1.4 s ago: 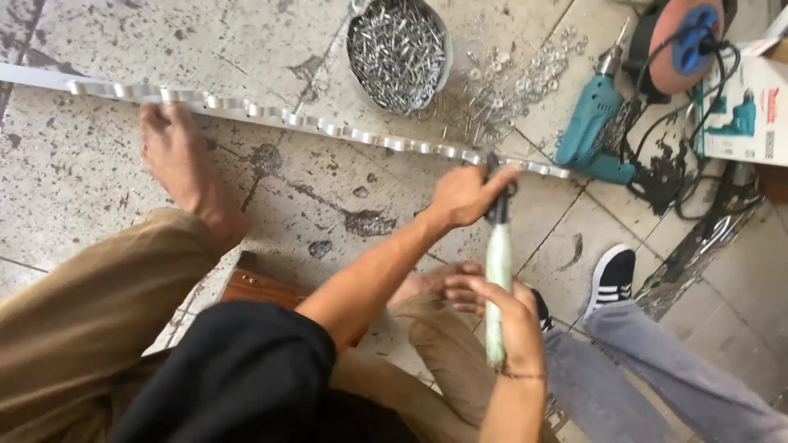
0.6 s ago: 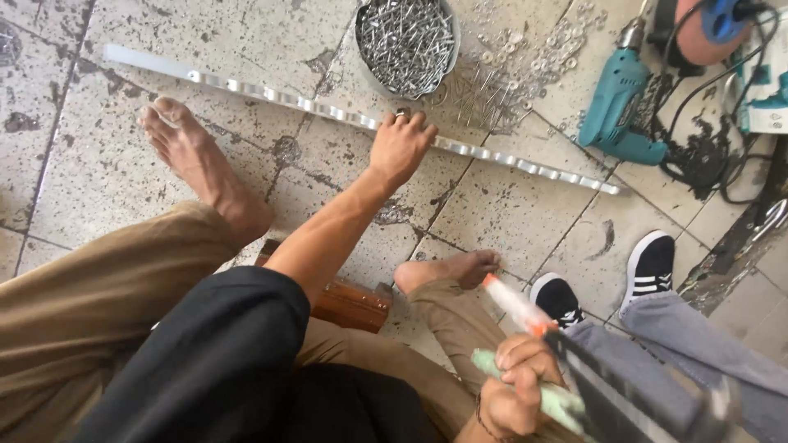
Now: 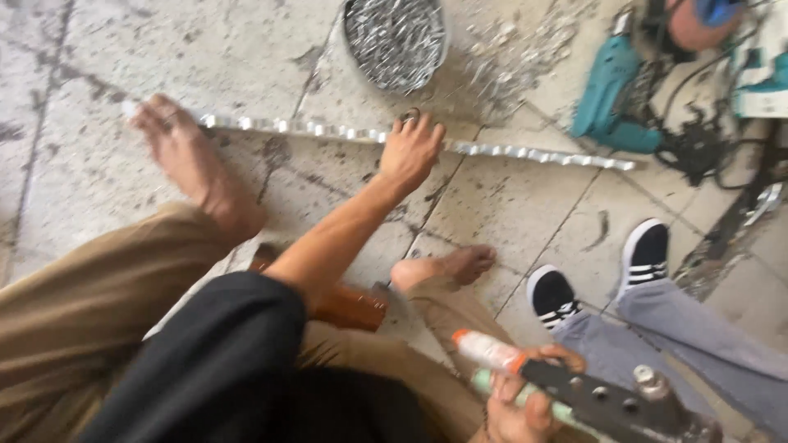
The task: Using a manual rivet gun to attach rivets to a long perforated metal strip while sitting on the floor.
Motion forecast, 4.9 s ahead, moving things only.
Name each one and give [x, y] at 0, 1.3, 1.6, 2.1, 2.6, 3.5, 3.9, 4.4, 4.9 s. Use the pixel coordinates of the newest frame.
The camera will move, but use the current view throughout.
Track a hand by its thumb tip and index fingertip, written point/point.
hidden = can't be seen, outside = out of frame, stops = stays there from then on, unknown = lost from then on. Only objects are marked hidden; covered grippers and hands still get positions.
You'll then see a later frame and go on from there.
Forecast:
manual rivet gun with green handle: [573, 391] [601, 389] [550, 265] [483, 234] [487, 229] [477, 215] [470, 202] [478, 188] [472, 201]
silver rivet: hidden hidden hidden [474, 123] [492, 140] hidden hidden hidden hidden
left hand: [430, 156]/[438, 130] [427, 48]/[419, 39] [448, 76]/[446, 74] [467, 124]/[465, 92] [538, 165]/[505, 131] [464, 159]/[449, 158] [451, 153]/[445, 156] [496, 144]/[492, 159] [495, 144]/[489, 169]
right hand: [539, 402]/[546, 358] [563, 399]/[544, 355] [518, 286]/[503, 270] [481, 251]/[461, 282] [441, 252]/[459, 234] [459, 205]/[477, 202] [455, 195]/[469, 197] [467, 196]/[484, 184] [456, 232]/[453, 231]

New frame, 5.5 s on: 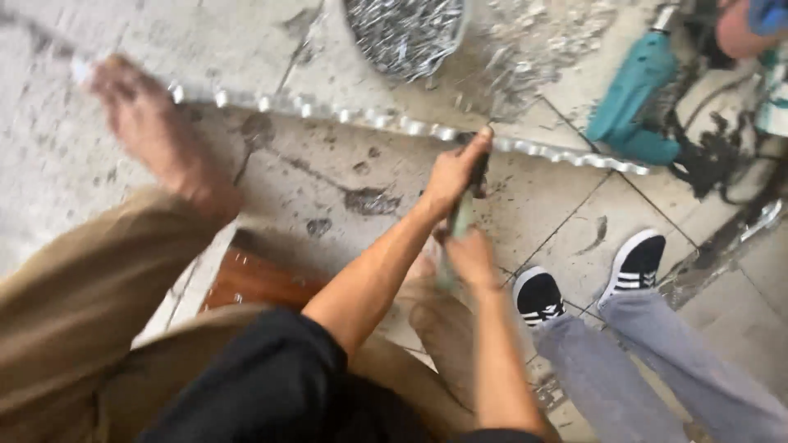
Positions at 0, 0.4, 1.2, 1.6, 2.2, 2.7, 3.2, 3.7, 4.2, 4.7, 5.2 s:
manual rivet gun with green handle: [465, 203] [461, 196] [468, 207] [520, 285] outside [514, 395] [455, 226] [468, 247] [491, 285] [433, 207] [441, 193]
silver rivet: hidden hidden hidden hidden hidden hidden [464, 145] [488, 169] [516, 207] hidden hidden
left hand: [496, 134]/[489, 161] [497, 141]/[479, 157] [506, 137]/[494, 179] [475, 110]/[463, 111] [436, 37]/[454, 31] [442, 4]/outside [425, 116]/[428, 101] [479, 159]/[478, 144] [551, 230]/[520, 200] [420, 164]/[409, 135] [423, 164]/[411, 122]
right hand: [444, 235]/[455, 232] [440, 242]/[446, 242] [440, 228]/[446, 227] [454, 329]/[461, 315] outside [513, 426]/[474, 350] [462, 245]/[458, 246] [444, 261]/[418, 248] [451, 287]/[481, 261] [412, 202]/[438, 199] [420, 180]/[458, 180]

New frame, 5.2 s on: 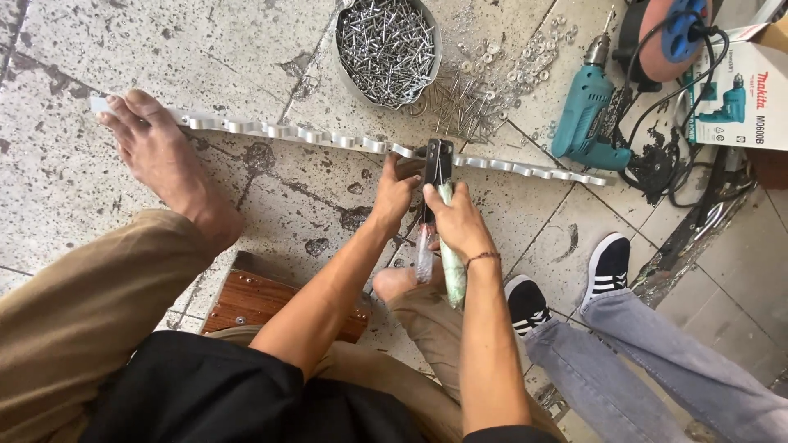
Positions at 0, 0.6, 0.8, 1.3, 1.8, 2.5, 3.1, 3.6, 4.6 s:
manual rivet gun with green handle: [438, 203] [431, 209] [433, 212] [444, 215] [448, 210] [440, 217] [436, 210] [520, 284] [458, 301]
left hand: [418, 181]/[404, 147] [471, 175]/[454, 174] [455, 159]/[445, 178] [454, 154]/[441, 175] [454, 157]/[444, 173] [449, 153]/[436, 165] [456, 146]/[443, 168] [491, 141]/[478, 155] [387, 56]/[395, 54]
right hand: [423, 187]/[452, 188] [410, 224]/[434, 204] [408, 250]/[410, 255] [436, 251]/[461, 243] [448, 248]/[446, 251] [433, 257]/[442, 246] [407, 235]/[429, 233] [477, 316]/[472, 306] [467, 320]/[470, 266]

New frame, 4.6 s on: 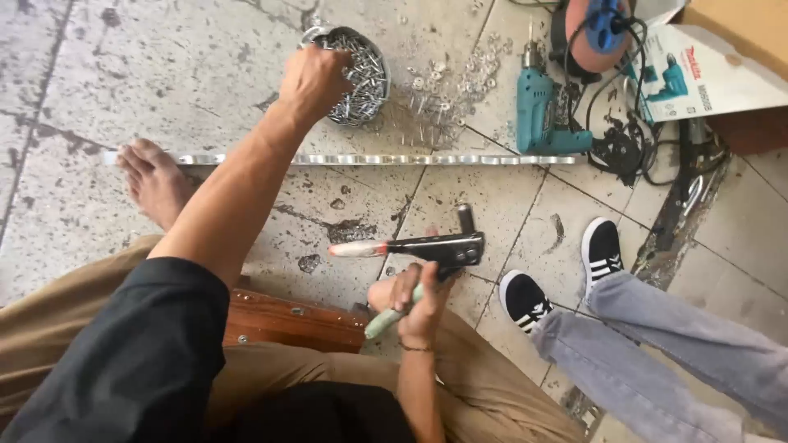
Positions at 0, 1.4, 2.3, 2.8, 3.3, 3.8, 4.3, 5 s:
manual rivet gun with green handle: [425, 256] [405, 236] [431, 222] [415, 232] [413, 247] [394, 220] [398, 222] [426, 224]
silver rivet: hidden [394, 153] [339, 132] [315, 123] [335, 124] [361, 124] [380, 142] [414, 154]
left hand: [340, 69]/[348, 67] [381, 136]/[378, 137] [488, 191]/[474, 171] [408, 132]/[404, 143] [317, 122]/[315, 124] [357, 114]/[356, 111] [372, 129]/[370, 124] [431, 154]/[424, 155]
right hand: [432, 267]/[433, 227] [428, 221]/[461, 239] [426, 221]/[431, 230] [407, 236]/[404, 255] [426, 244]/[409, 259] [417, 206]/[391, 224] [420, 206]/[389, 228] [403, 231]/[417, 209]

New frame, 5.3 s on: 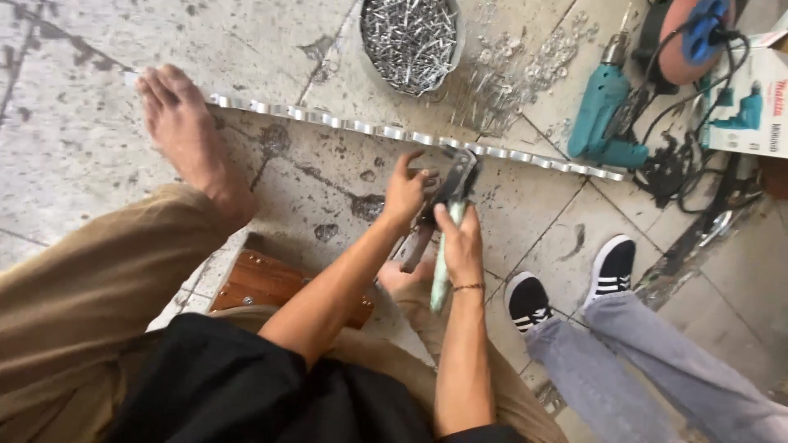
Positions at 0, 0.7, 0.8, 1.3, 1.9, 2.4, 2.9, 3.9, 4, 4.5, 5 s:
manual rivet gun with green handle: [446, 209] [421, 193] [421, 183] [424, 201] [427, 205] [418, 203] [421, 206] [510, 341] [516, 343] [548, 363] [484, 234]
left hand: [427, 172]/[422, 150] [401, 149]/[401, 145] [407, 145]/[416, 155] [445, 135]/[441, 160] [452, 138]/[449, 162] [440, 132]/[434, 156] [451, 137]/[438, 163] [435, 62]/[428, 53] [440, 57]/[428, 58] [446, 50]/[433, 44] [460, 119]/[460, 109]
right hand: [442, 201]/[447, 202] [396, 183]/[436, 179] [409, 189]/[429, 177] [391, 228]/[406, 237] [421, 217]/[416, 220] [423, 216]/[464, 249] [414, 237]/[415, 240] [484, 326]/[469, 342] [490, 337]/[477, 357] [560, 390]/[548, 312] [515, 224]/[464, 212]

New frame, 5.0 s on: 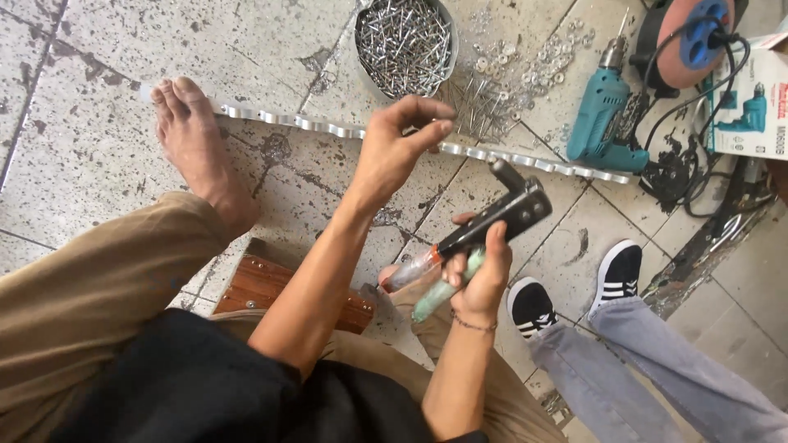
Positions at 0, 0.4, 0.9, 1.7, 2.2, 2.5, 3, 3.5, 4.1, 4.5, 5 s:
manual rivet gun with green handle: [474, 236] [455, 230] [455, 229] [361, 200] [357, 189] [356, 192] [326, 164] [319, 159] [319, 154] [351, 159] [462, 203]
long perforated metal strip: [392, 138] [392, 138] [392, 138] [371, 137] [363, 131] [368, 137] [379, 138] [375, 135] [375, 127] [395, 128] [395, 128]
silver rivet: [441, 121] [455, 140] [456, 145] hidden hidden hidden hidden hidden hidden hidden hidden
left hand: [448, 125]/[448, 115] [443, 120]/[453, 115] [446, 129]/[450, 117] [422, 140]/[411, 152] [415, 137]/[403, 146] [412, 142]/[399, 149] [374, 97]/[364, 113] [366, 93]/[358, 110] [369, 85]/[358, 104] [389, 90]/[387, 104] [466, 113]/[467, 125]
right hand: [504, 226]/[455, 215] [484, 218]/[435, 215] [472, 221]/[435, 218] [461, 160]/[461, 148] [440, 152]/[449, 153] [449, 136]/[455, 153] [446, 150]/[455, 164] [448, 158]/[457, 166] [452, 155]/[458, 160] [479, 168]/[492, 145] [421, 226]/[433, 199]

